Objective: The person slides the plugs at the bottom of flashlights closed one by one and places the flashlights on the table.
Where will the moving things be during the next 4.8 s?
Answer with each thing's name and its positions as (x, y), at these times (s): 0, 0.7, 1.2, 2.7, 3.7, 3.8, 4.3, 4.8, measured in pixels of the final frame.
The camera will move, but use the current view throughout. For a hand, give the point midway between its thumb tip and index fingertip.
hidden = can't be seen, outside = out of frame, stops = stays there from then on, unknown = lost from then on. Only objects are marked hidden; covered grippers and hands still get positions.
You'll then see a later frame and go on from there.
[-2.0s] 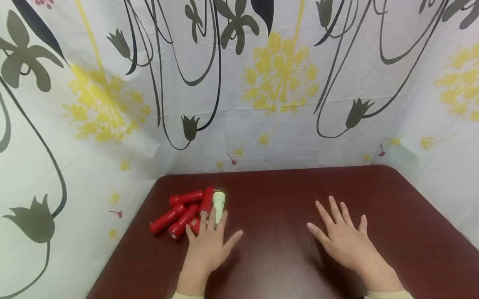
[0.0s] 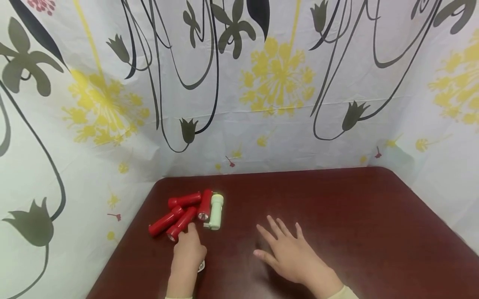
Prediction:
red flashlight with white rim: (199, 259) (201, 223) (218, 225) (248, 232) (255, 241) (257, 243) (258, 245) (252, 251)
left hand: (202, 239) (208, 213) (230, 211) (262, 228) (270, 239) (271, 241) (273, 245) (267, 238)
right hand: (259, 239) (269, 228) (271, 225) (277, 243) (279, 247) (278, 246) (280, 245) (285, 243)

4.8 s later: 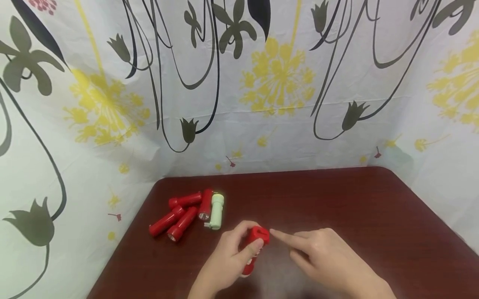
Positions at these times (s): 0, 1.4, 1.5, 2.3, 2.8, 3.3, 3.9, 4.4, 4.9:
red flashlight with white rim: (254, 250) (250, 237) (249, 234) (244, 196) (239, 195) (241, 191) stops
left hand: (269, 237) (258, 217) (256, 214) (247, 177) (243, 182) (246, 186) (248, 187) (248, 184) (254, 186)
right hand: (287, 241) (297, 238) (296, 238) (294, 240) (295, 239) (299, 242) (302, 244) (305, 243) (309, 229)

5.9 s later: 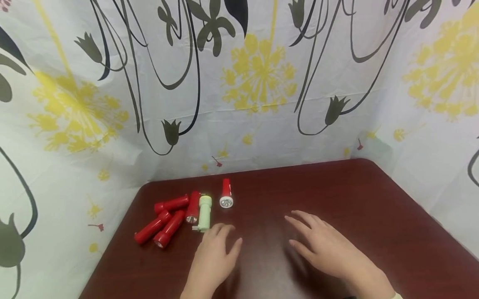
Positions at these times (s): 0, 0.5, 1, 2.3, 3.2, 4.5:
pale green flashlight: (204, 213) (204, 213) (204, 213) (207, 214) (219, 226) hidden
left hand: (243, 237) (238, 234) (234, 234) (212, 224) (221, 228) (262, 236)
right hand: (292, 230) (292, 228) (291, 230) (293, 232) (295, 233) (290, 246)

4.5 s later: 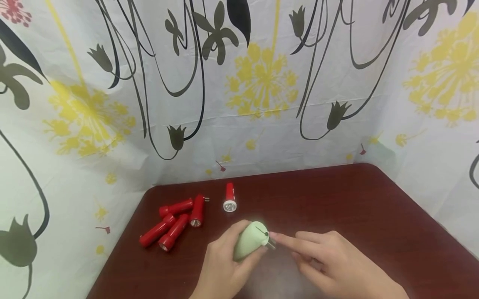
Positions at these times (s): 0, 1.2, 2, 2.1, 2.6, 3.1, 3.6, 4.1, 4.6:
pale green flashlight: (251, 241) (253, 245) (259, 248) (259, 248) (253, 255) (237, 257) (237, 255) (245, 211) (248, 194)
left hand: (264, 237) (262, 240) (271, 244) (272, 243) (263, 243) (245, 239) (244, 238) (253, 198) (254, 183)
right hand: (291, 246) (291, 251) (287, 250) (287, 250) (297, 239) (306, 238) (305, 237) (304, 240) (307, 241)

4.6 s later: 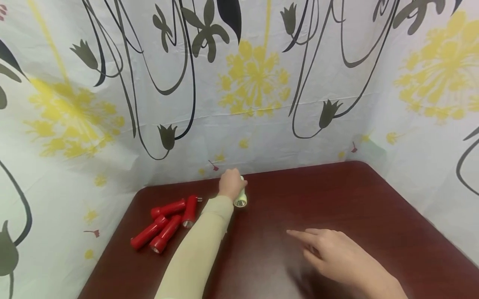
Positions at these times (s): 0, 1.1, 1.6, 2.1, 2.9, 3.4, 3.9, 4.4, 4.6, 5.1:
left hand: (247, 182) (246, 185) (237, 171) (226, 198) (238, 243) (235, 241) stops
right hand: (299, 240) (301, 242) (302, 239) (299, 231) (296, 236) stops

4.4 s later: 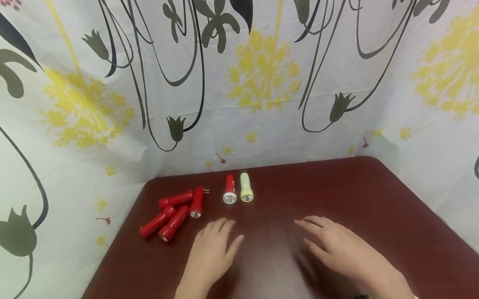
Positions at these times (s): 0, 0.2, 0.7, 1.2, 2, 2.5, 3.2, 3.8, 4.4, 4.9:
all-red flashlight: (197, 203) (197, 203) (197, 203) (197, 203) (197, 203) (197, 202) (203, 207) (208, 214) (209, 215) (213, 212)
left hand: (242, 233) (243, 232) (243, 232) (242, 235) (231, 223) (205, 205) (209, 207) (210, 203) (211, 204) (216, 200)

